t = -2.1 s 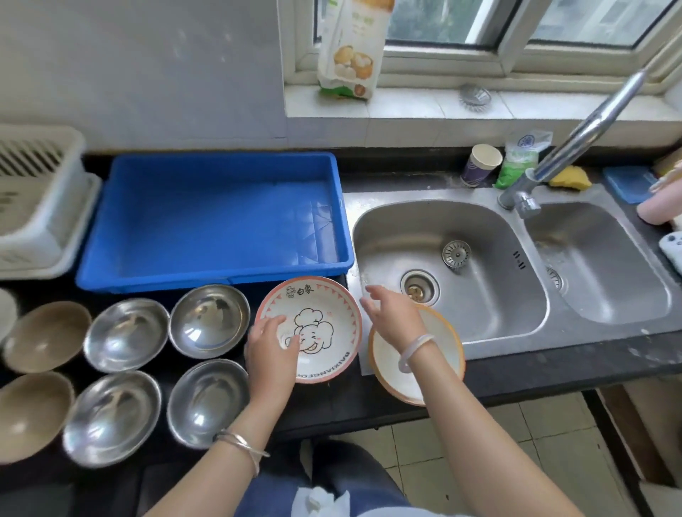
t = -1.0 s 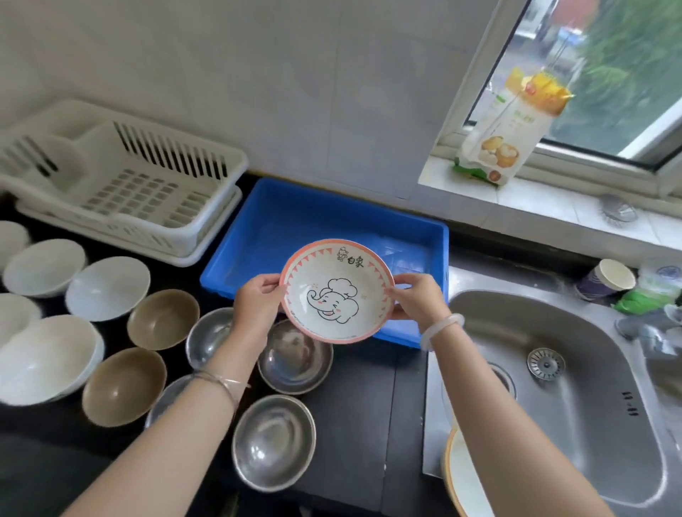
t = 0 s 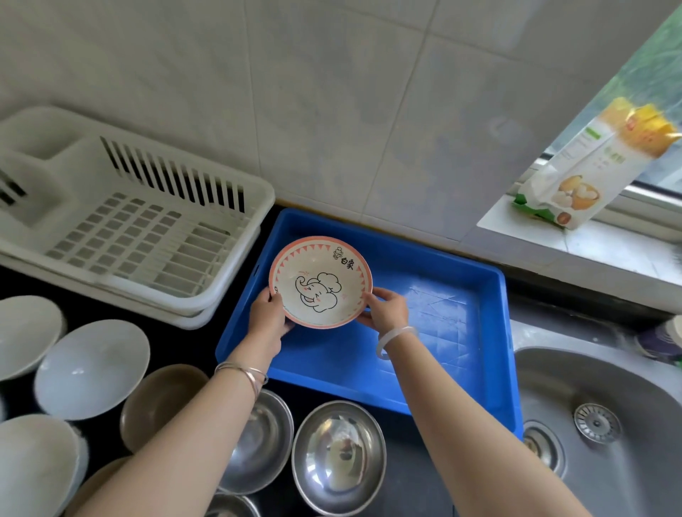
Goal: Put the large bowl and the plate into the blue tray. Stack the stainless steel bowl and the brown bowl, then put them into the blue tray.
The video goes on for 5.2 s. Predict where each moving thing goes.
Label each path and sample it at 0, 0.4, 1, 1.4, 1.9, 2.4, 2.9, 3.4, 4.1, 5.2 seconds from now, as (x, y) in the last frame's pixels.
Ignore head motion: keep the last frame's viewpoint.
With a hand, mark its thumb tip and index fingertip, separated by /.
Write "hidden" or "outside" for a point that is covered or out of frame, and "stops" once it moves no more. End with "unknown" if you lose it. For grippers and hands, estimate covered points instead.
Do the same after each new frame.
large orange-rimmed bowl: outside outside outside outside outside outside (414, 384) (325, 263) stops
left hand: (281, 295)/(288, 283) (280, 287)/(283, 279) (316, 324)/(326, 340) (500, 489)/(485, 460) outside outside/(515, 515) (353, 374)/(357, 376) (283, 268)/(285, 258) (281, 267)/(281, 258) outside/(302, 510)
right hand: (363, 294)/(364, 288) (358, 286)/(359, 282) (397, 306)/(386, 300) (561, 506)/(543, 485) outside outside (464, 384)/(457, 367) (369, 264)/(364, 256) (359, 259)/(359, 252) (377, 459)/(370, 451)

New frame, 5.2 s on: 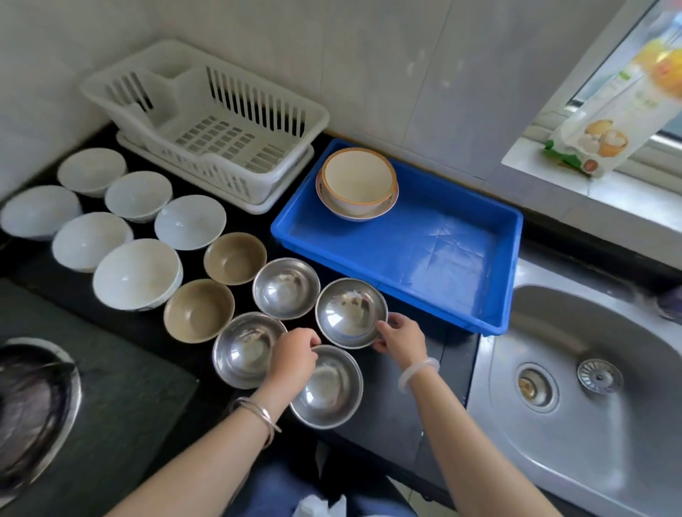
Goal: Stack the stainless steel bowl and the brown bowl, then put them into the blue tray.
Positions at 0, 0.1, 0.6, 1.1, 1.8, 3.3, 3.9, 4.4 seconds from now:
stainless steel bowl: (351, 312) (354, 313) (370, 331) (370, 335) (381, 303) (423, 210) stops
stainless steel bowl: (325, 386) (325, 386) (355, 329) (365, 329) (381, 293) (424, 204) stops
left hand: (310, 351)/(318, 341) (308, 350)/(320, 347) (328, 307)/(331, 301) (342, 316)/(341, 307) (357, 287)/(354, 273) (404, 214)/(407, 213) (403, 213)/(405, 212) (372, 250)/(371, 241)
right hand: (379, 324)/(375, 321) (383, 326)/(377, 322) (394, 341)/(389, 333) (403, 329)/(394, 330) (410, 307)/(404, 320) (443, 221)/(435, 225) (443, 217)/(438, 217) (428, 241)/(418, 237)

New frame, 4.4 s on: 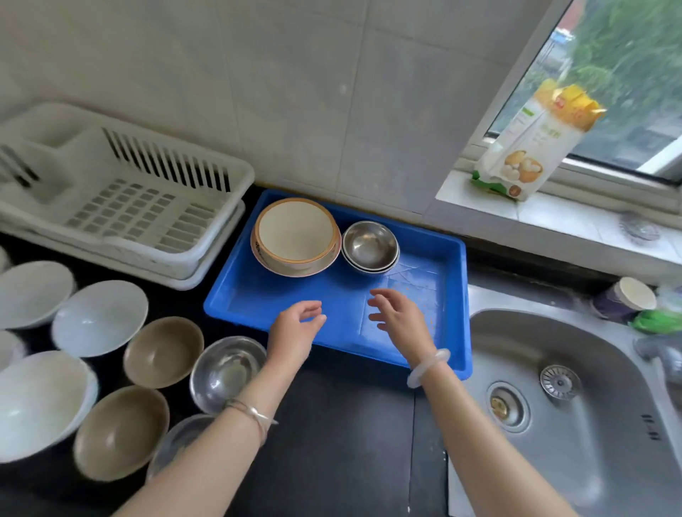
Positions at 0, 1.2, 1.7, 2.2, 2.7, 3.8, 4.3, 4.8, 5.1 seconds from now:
stainless steel bowl: (229, 374) (279, 385) (281, 385) (280, 393) (279, 391) (376, 242) stops
stainless steel bowl: hidden (222, 471) (270, 403) (277, 390) (278, 387) (376, 237) stops
left hand: (322, 316)/(320, 304) (205, 426)/(221, 428) (234, 375)/(245, 369) (244, 365)/(252, 360) (250, 370)/(253, 372) (349, 235)/(347, 228) (352, 243)/(350, 232) (349, 255)/(343, 242) (279, 320)/(275, 305)
right hand: (379, 297)/(368, 292) (312, 389)/(306, 382) (321, 376)/(309, 375) (312, 371)/(299, 375) (307, 373)/(299, 374) (401, 233)/(396, 237) (400, 238)/(395, 236) (405, 237)/(401, 234) (336, 290)/(324, 293)

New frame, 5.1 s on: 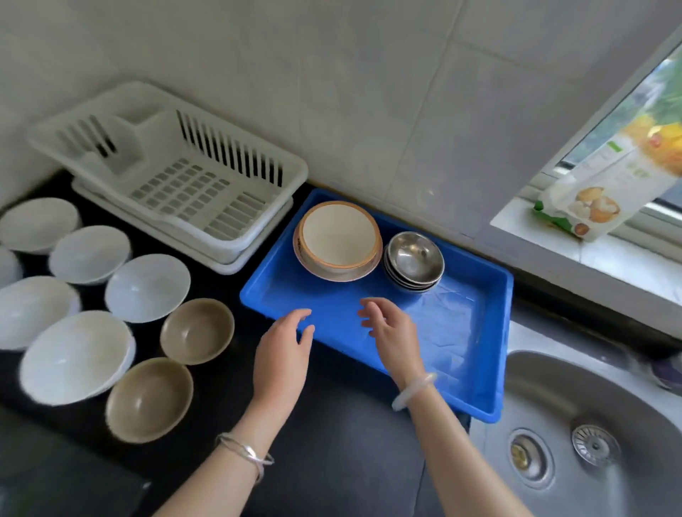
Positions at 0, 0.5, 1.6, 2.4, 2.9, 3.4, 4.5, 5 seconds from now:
brown bowl: (197, 330) (196, 331) (191, 393) (301, 332) (459, 321) (469, 296) (465, 287) (465, 287)
brown bowl: (149, 400) (149, 400) (197, 395) (302, 334) (458, 325) (467, 299) (464, 290) (464, 290)
left hand: (309, 324)/(307, 308) (142, 434)/(136, 406) (154, 413)/(157, 395) (264, 332)/(269, 329) (429, 318)/(429, 312) (446, 303)/(452, 295) (427, 300)/(424, 289) (185, 339)/(178, 316)
right hand: (370, 304)/(357, 304) (224, 330)/(236, 317) (221, 375)/(222, 366) (338, 332)/(329, 327) (478, 350)/(471, 340) (477, 324)/(468, 317) (477, 314)/(472, 308) (255, 312)/(248, 308)

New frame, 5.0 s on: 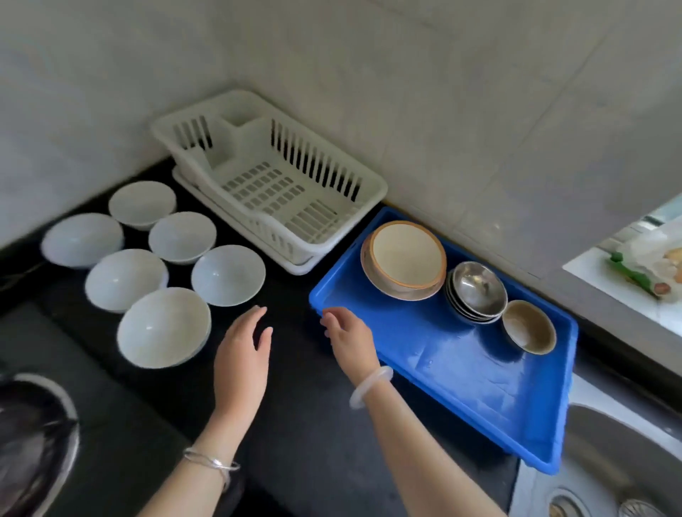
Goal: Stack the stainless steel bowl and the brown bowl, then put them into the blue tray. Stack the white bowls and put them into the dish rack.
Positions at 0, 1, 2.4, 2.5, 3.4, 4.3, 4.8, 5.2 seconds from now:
white bowl: (228, 275) (193, 279) (169, 311) (172, 289) (265, 148) (267, 155) stops
white bowl: (164, 327) (174, 330) (178, 316) (181, 296) (268, 161) stops
left hand: (267, 329)/(262, 306) (127, 351)/(119, 329) (123, 331)/(124, 310) (125, 307)/(127, 286) (237, 154)/(242, 151) (243, 155)/(248, 156) (191, 186)/(190, 175) (121, 294)/(104, 271)
right hand: (328, 314)/(320, 310) (231, 279)/(225, 286) (202, 305)/(198, 298) (207, 283)/(202, 275) (288, 149)/(290, 157) (292, 151)/(290, 160) (240, 139)/(237, 146) (200, 235)/(216, 228)

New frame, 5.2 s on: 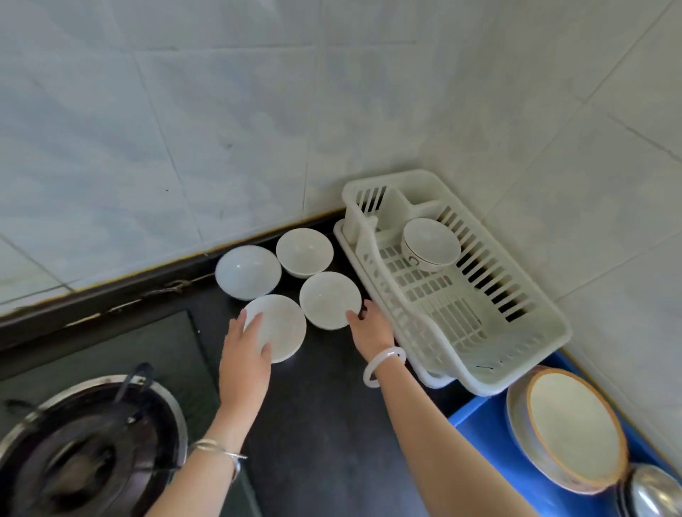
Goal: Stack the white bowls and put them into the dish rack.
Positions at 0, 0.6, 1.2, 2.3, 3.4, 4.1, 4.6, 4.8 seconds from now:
white bowl: (330, 300) (330, 288) (275, 322) (370, 270) (487, 306) stops
white bowl: (273, 328) (270, 329) (270, 335) (367, 279) (483, 314) stops
left hand: (263, 344)/(256, 314) (251, 347)/(241, 317) (244, 327)/(243, 313) (339, 272)/(336, 248) (454, 303)/(459, 296) (461, 294)/(464, 295) (349, 270)/(344, 252) (280, 282)/(267, 262)
right hand: (350, 310)/(362, 302) (350, 308)/(347, 289) (308, 315)/(308, 321) (398, 276)/(395, 260) (514, 279)/(503, 301) (514, 295)/(508, 309) (399, 264)/(390, 268) (342, 271)/(340, 272)

